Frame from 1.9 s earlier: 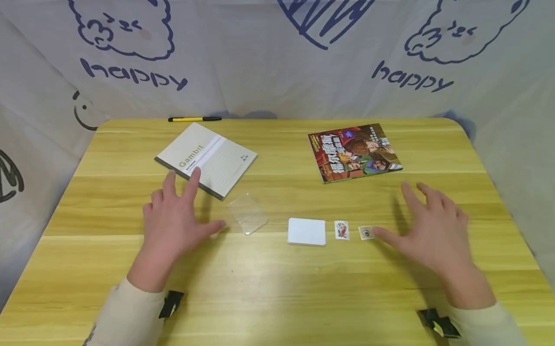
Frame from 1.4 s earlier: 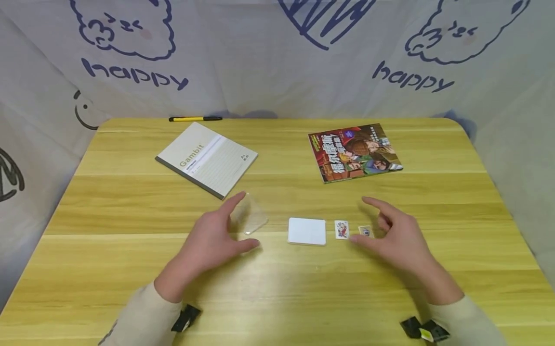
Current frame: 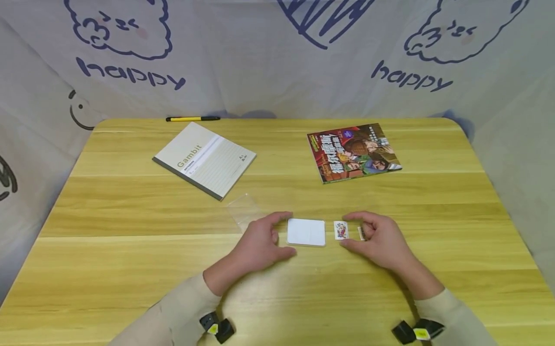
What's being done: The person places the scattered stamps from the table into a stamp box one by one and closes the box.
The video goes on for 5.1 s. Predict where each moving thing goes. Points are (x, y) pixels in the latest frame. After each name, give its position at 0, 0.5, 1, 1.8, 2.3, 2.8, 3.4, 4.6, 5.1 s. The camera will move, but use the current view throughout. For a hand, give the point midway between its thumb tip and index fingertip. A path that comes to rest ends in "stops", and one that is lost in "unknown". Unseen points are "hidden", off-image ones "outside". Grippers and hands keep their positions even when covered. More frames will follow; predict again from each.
white stamp with red picture: (341, 231) (341, 230) (342, 230) (342, 221) (322, 221) (303, 227) (300, 231) stops
right hand: (336, 228) (336, 228) (336, 228) (338, 220) (320, 221) (302, 226) (297, 228) (310, 227) (332, 226)

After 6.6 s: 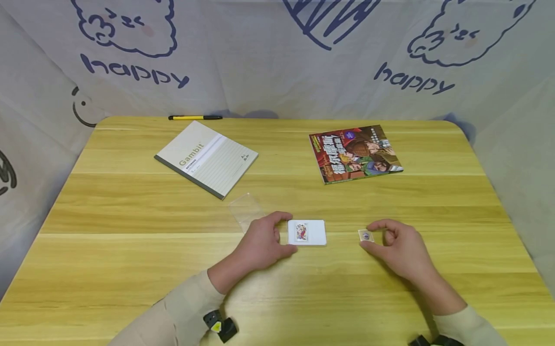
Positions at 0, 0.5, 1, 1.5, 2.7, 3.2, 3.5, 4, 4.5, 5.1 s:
small tan stamp: (366, 235) (365, 236) (354, 229) (335, 228) (320, 230) stops
right hand: (357, 233) (356, 232) (345, 228) (329, 226) (314, 226) stops

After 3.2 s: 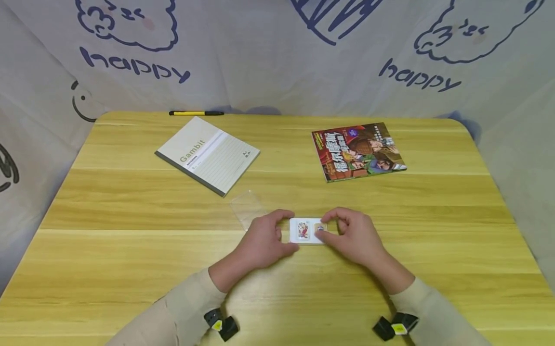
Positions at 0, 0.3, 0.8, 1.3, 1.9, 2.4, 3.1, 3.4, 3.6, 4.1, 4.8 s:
clear plastic box lid: (248, 208) (248, 208) (248, 208) (248, 208) (248, 208) (248, 208) (251, 214) (254, 217) (258, 220) (258, 220) (262, 217)
left hand: (294, 228) (294, 228) (294, 228) (293, 228) (288, 230) (248, 213) (240, 213) (242, 217) (244, 220) (251, 215) (253, 217)

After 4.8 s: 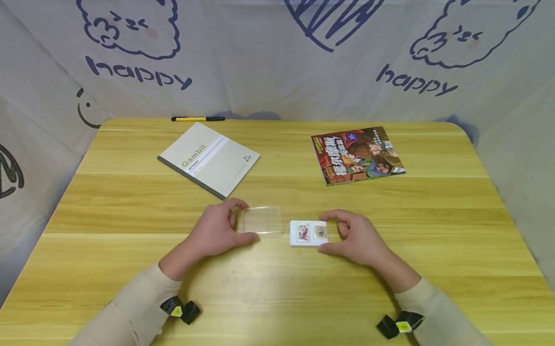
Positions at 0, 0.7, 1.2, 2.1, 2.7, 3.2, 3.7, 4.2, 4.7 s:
clear plastic box lid: (262, 220) (286, 216) (300, 223) (309, 231) stops
left hand: (253, 220) (274, 219) (289, 223) (295, 229) stops

